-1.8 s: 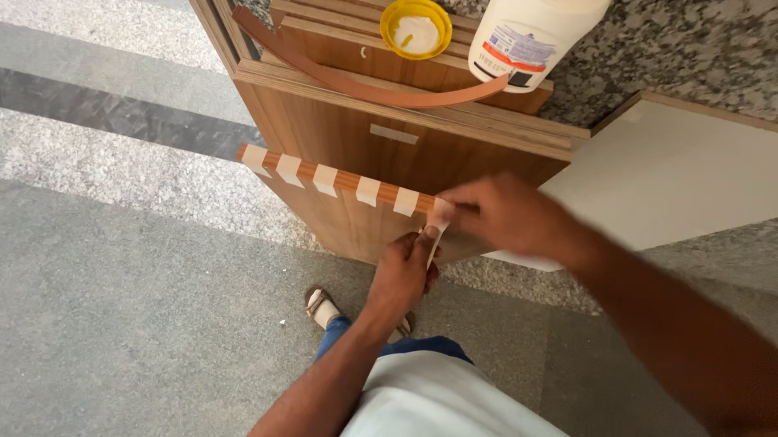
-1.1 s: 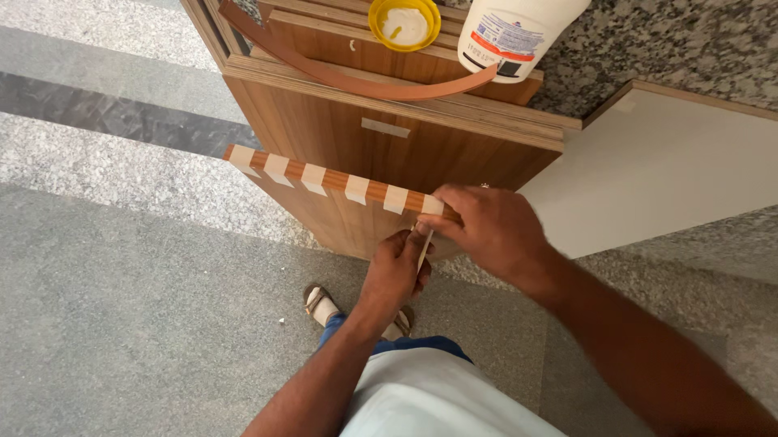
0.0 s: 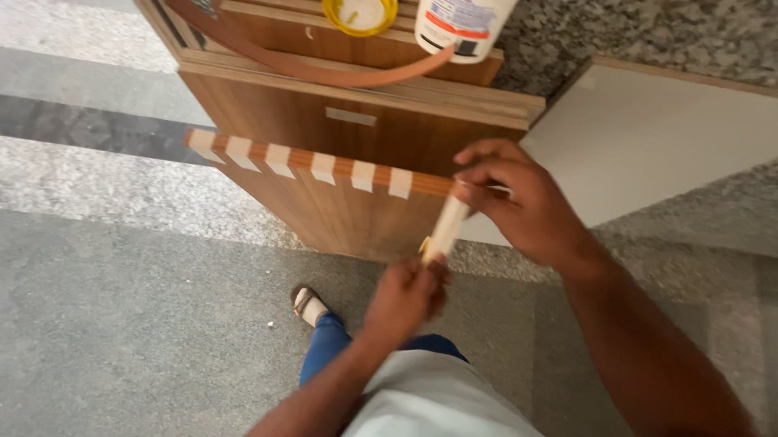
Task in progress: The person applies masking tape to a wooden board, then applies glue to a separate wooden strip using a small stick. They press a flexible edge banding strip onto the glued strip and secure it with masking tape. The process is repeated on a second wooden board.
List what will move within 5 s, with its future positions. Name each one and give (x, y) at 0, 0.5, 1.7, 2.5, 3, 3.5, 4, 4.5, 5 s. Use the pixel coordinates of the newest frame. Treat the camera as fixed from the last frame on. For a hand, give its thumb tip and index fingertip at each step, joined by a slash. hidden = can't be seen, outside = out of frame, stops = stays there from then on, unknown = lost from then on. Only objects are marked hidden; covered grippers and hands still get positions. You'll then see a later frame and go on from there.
roll of masking tape: (433, 252) (422, 233) (422, 250) (438, 309) (457, 237) (447, 249) (448, 255) stops
left hand: (444, 255)/(444, 278) (430, 235)/(442, 258) (426, 223)/(433, 260) (448, 278)/(457, 297) (474, 265)/(482, 267) (461, 253)/(465, 285) (455, 259)/(465, 286) (450, 261)/(461, 289) (453, 266)/(464, 292)
right hand: (460, 194)/(458, 198) (438, 164)/(448, 166) (432, 220)/(441, 202) (420, 224)/(440, 190) (478, 236)/(466, 211) (476, 163)/(479, 172) (462, 176)/(472, 179) (456, 176)/(466, 180) (464, 174)/(474, 178)

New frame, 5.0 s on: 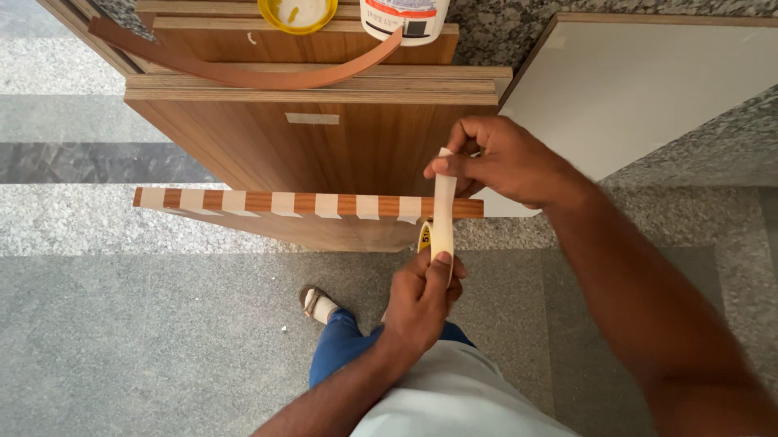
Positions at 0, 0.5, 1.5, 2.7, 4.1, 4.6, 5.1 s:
wooden board with taped edge banding: (328, 226) (328, 226) (324, 231) (329, 222) (344, 227) (337, 190) (331, 187)
roll of masking tape: (435, 245) (442, 246) (443, 262) (411, 255) (387, 123) (145, 178) (232, 272)
left hand: (444, 253)/(459, 277) (449, 250)/(464, 277) (443, 232)/(454, 268) (441, 281)/(429, 281) (425, 174)/(405, 137) (204, 160)/(168, 146) (259, 263)/(250, 256)
right hand: (441, 159)/(452, 161) (447, 159)/(456, 161) (447, 237)/(442, 212) (436, 222)/(443, 208) (426, 201)/(423, 190) (423, 137)/(429, 133) (436, 88)/(444, 83)

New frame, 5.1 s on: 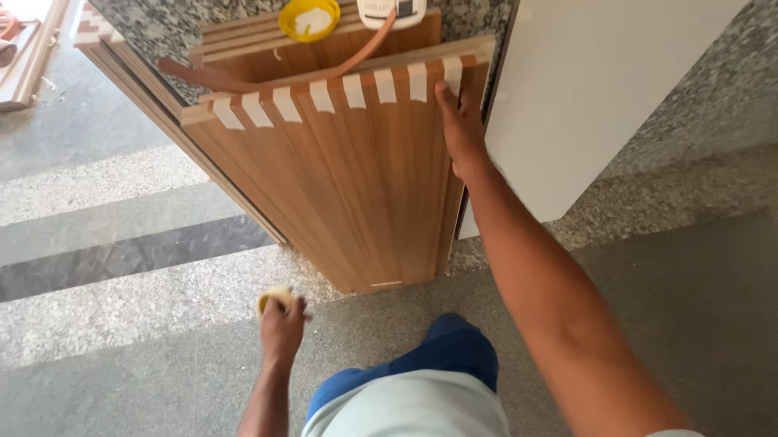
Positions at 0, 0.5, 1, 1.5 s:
wooden board with taped edge banding: (359, 176) (360, 182) (356, 200) (363, 206)
roll of masking tape: (277, 302) (214, 391) (170, 170) (194, 159)
left hand: (301, 288)/(292, 285) (246, 358)/(239, 370) (196, 115)/(154, 135) (222, 119)/(191, 131)
right hand: (433, 74)/(440, 82) (445, 54)/(467, 58) (449, 53)/(464, 54) (469, 74)/(465, 77)

